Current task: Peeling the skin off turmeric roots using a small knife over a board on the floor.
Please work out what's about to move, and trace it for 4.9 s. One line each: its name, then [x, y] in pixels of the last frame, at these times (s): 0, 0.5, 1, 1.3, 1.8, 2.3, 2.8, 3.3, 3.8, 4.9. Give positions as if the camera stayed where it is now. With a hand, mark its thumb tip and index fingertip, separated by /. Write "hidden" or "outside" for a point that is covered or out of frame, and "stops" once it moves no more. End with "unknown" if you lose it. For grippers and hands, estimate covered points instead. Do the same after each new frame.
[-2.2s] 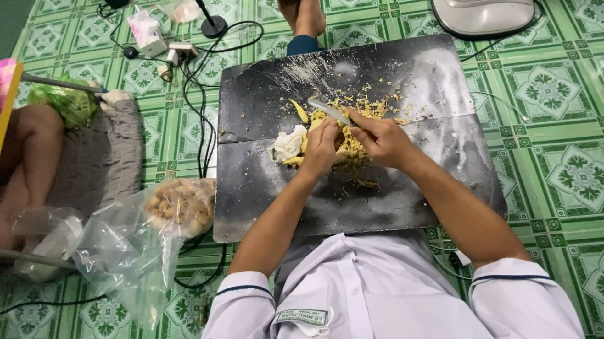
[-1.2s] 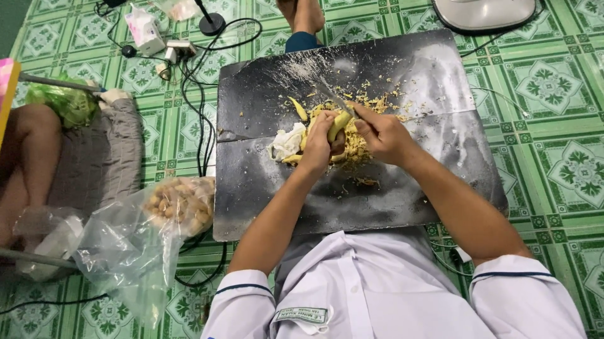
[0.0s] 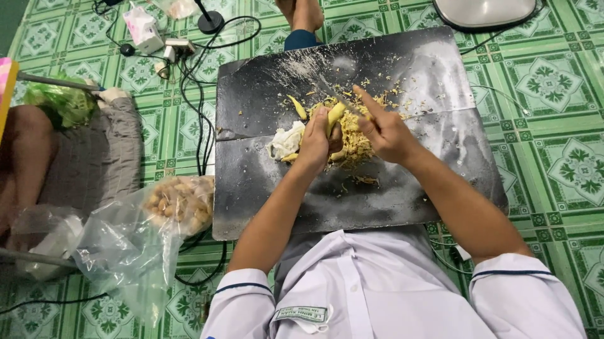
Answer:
yellow turmeric root: [333, 118] [334, 118] [322, 110] [309, 106] [335, 111] [328, 111] [344, 115] [312, 108] [334, 115] [306, 99]
left hand: [323, 108]/[341, 111] [324, 108]/[342, 113] [310, 104]/[326, 101] [301, 105]/[313, 101] [340, 115]/[338, 104] [333, 112]/[328, 111] [353, 118]/[343, 115] [319, 102]/[315, 107] [345, 114]/[334, 113] [309, 97]/[303, 99]
right hand: [360, 116]/[354, 86] [360, 117]/[346, 94] [355, 118]/[346, 93] [355, 119]/[348, 90] [350, 121]/[364, 79] [356, 120]/[363, 79] [355, 116]/[368, 75] [361, 114]/[368, 75] [362, 117]/[364, 77] [361, 108]/[371, 71]

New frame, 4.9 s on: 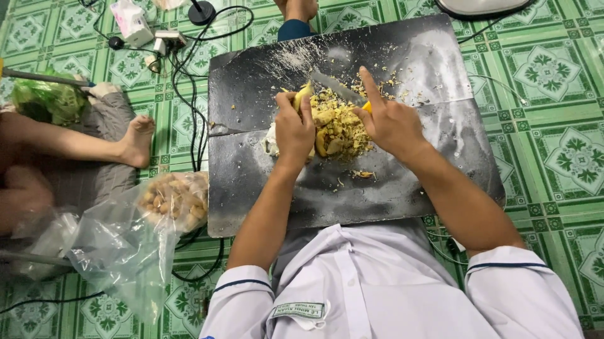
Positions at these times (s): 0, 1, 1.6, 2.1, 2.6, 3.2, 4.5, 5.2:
small knife with yellow handle: [351, 95] [342, 105] [335, 110] [334, 112] [335, 112] [338, 119] stops
yellow turmeric root: [302, 98] [303, 99] [323, 101] [323, 101] [325, 104] [328, 107] stops
left hand: [305, 96]/[298, 98] [307, 95]/[305, 98] [315, 103]/[324, 103] [315, 108]/[324, 92] [315, 108]/[333, 110] [321, 109]/[341, 116] [327, 115]/[327, 131] [318, 107]/[330, 115]
right hand: [357, 106]/[366, 69] [354, 109]/[347, 88] [346, 116]/[351, 81] [345, 121]/[349, 83] [344, 119]/[347, 82] [346, 125]/[345, 85] stops

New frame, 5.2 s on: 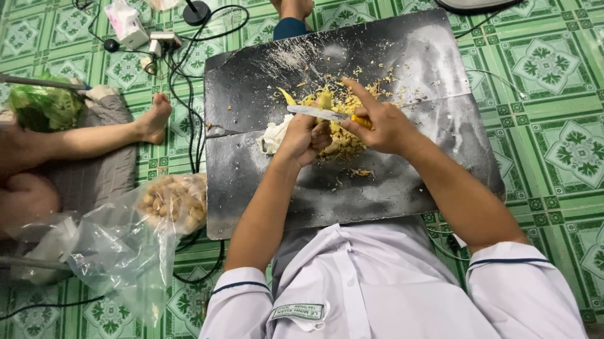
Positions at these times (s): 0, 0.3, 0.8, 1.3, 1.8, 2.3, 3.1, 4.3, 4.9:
small knife with yellow handle: [333, 116] [338, 111] [336, 112] [347, 91] [337, 107] [349, 87] [346, 93] [342, 99] [351, 91]
left hand: [315, 103]/[327, 111] [320, 99]/[323, 118] [317, 105]/[318, 112] [317, 103]/[323, 100] [319, 105]/[325, 105] [322, 106]/[325, 103] [321, 105]/[322, 102] [323, 109]/[319, 105] [328, 108]/[324, 104]
right hand: [343, 123]/[343, 79] [347, 118]/[349, 74] [344, 120]/[345, 75] [353, 102]/[362, 63] [345, 114]/[353, 69] [357, 99]/[369, 59] [353, 100]/[361, 64] [349, 108]/[358, 65] [353, 100]/[368, 62]

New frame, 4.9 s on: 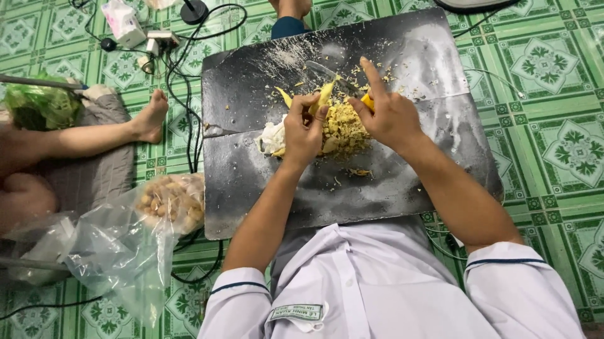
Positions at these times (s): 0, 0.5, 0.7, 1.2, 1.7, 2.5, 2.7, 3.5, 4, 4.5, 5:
small knife with yellow handle: [349, 89] [346, 95] [346, 95] [347, 97] [345, 101] [352, 91] [346, 100] [352, 101] [355, 97] [356, 95] [340, 92]
yellow turmeric root: [323, 97] [326, 104] [319, 101] [302, 97] [318, 102] [304, 103] [306, 104] [331, 113] [309, 106] [320, 114] [318, 100]
left hand: [327, 106]/[322, 102] [333, 109]/[326, 109] [325, 105]/[319, 107] [305, 98]/[300, 103] [316, 99]/[315, 108] [311, 99]/[307, 101] [313, 100]/[308, 102] [337, 115]/[333, 107] [319, 109]/[312, 106] [329, 114]/[323, 109] [313, 100]/[315, 100]
right hand: [352, 98]/[367, 59] [353, 103]/[364, 63] [351, 102]/[363, 64] [354, 105]/[362, 66] [354, 109]/[356, 72] [353, 107]/[364, 65] [354, 108]/[356, 72] [364, 108]/[363, 69] [366, 104]/[367, 67] [366, 102]/[369, 63] [351, 98]/[352, 71]

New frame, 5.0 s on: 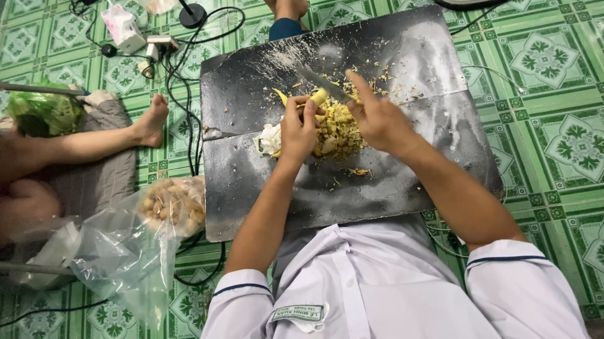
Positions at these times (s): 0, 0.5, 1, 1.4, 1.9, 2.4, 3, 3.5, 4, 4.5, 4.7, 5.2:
small knife with yellow handle: [338, 92] [335, 96] [335, 94] [331, 100] [333, 95] [329, 105] stops
right hand: [349, 98]/[349, 71] [351, 98]/[346, 77] [346, 105]/[345, 76] [342, 106]/[341, 77] stops

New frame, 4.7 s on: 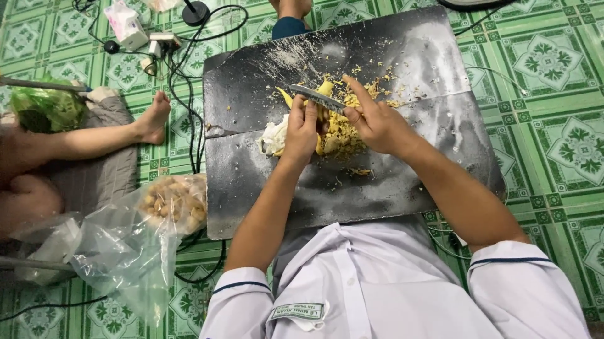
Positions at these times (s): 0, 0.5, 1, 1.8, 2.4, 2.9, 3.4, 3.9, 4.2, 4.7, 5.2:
small knife with yellow handle: [331, 103] [333, 102] [330, 106] [330, 104] [332, 108] [350, 82] [334, 102] [337, 98] [335, 100] [336, 103] [340, 94]
yellow turmeric root: [324, 93] [324, 97] [322, 95] [320, 94] [324, 96] [324, 100] [316, 106] stops
left hand: [310, 100]/[319, 97] [309, 100]/[320, 99] [309, 105]/[315, 88] [309, 100]/[320, 90] [314, 108]/[320, 94] [316, 104]/[326, 96] [311, 103]/[323, 96] [314, 102]/[325, 95] [316, 103]/[322, 90] [324, 110]/[321, 91] [323, 113]/[319, 93]
right hand: [348, 106]/[345, 76] [349, 104]/[345, 77] [346, 108]/[345, 76] [338, 114]/[343, 78] [342, 115]/[347, 79] [358, 93]/[367, 60] [341, 115]/[350, 76] [347, 110]/[351, 74] [345, 113]/[352, 75] [345, 112]/[351, 73] [351, 105]/[359, 72]

